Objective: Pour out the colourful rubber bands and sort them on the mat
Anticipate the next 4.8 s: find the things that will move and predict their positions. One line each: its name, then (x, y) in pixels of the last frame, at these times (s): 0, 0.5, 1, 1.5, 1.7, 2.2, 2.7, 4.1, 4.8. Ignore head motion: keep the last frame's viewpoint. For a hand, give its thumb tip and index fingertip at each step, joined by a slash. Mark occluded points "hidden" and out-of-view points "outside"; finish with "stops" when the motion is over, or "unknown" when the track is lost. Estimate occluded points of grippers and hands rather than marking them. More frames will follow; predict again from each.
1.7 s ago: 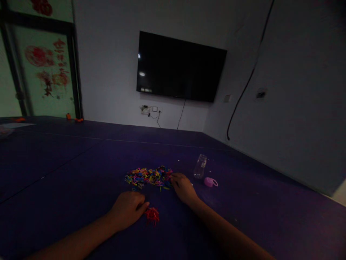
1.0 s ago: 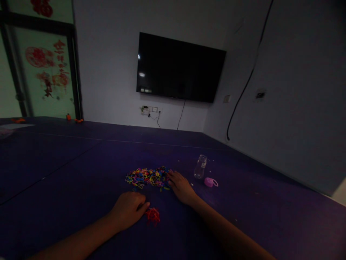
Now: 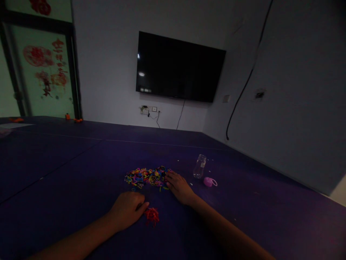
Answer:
right hand: (167, 183)/(163, 178) (166, 186)/(159, 179) (169, 178)/(164, 178) (168, 179)/(165, 176) (168, 178)/(164, 175) (170, 177)/(165, 173) (170, 180)/(163, 177) (164, 185)/(162, 177) (164, 186)/(160, 178)

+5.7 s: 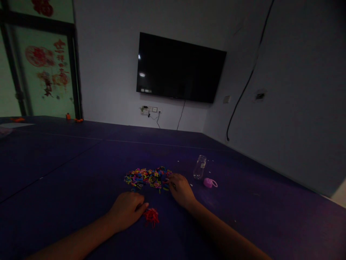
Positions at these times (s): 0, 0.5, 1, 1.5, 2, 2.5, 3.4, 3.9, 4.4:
right hand: (170, 183)/(165, 185) (170, 185)/(165, 187) (167, 185)/(164, 190) (167, 184)/(164, 189) (167, 184)/(163, 189) (167, 184)/(162, 185) (166, 186)/(162, 187) (166, 185)/(164, 191) (160, 196)/(154, 194)

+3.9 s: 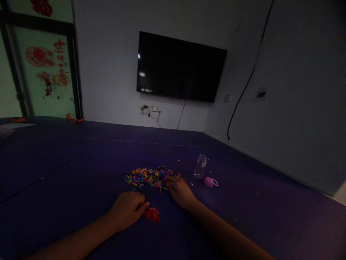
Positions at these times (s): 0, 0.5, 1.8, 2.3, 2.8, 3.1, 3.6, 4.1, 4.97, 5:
right hand: (167, 184)/(164, 190) (161, 195)/(155, 194) (170, 182)/(166, 181) (171, 183)/(167, 180) (171, 183)/(171, 176) (164, 188)/(160, 180) (165, 186)/(161, 180) (166, 184)/(162, 182) stops

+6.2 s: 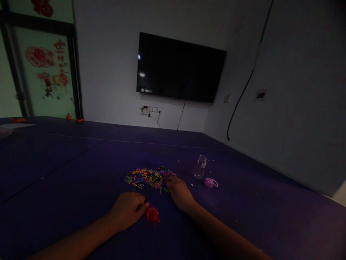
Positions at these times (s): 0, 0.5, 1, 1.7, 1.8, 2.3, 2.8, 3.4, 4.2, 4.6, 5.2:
left hand: (147, 203)/(139, 213) (147, 203)/(139, 214) (147, 203)/(140, 213) (147, 197)/(140, 208) (145, 195)/(141, 204) (145, 195)/(148, 186) (145, 197)/(146, 186) (145, 197)/(145, 186) (145, 197)/(146, 186) (146, 197)/(152, 184) (148, 203)/(155, 193)
right hand: (168, 183)/(163, 183) (166, 185)/(162, 184) (167, 184)/(163, 181) (155, 210)/(154, 218) (155, 207)/(152, 213) (157, 195)/(152, 187) (161, 189)/(157, 182) (158, 195)/(153, 189) (159, 192)/(154, 190) (159, 193)/(152, 186) (157, 198)/(150, 193)

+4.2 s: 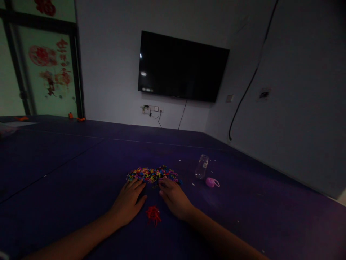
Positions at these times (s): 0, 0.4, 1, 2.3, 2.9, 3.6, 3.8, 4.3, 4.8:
left hand: (146, 196)/(147, 185) (148, 196)/(153, 184) (149, 202)/(156, 192) (146, 193)/(152, 189) (151, 214)/(161, 217) (145, 191)/(140, 191) (145, 190)/(140, 188) (144, 190)/(139, 184) (144, 191)/(139, 183)

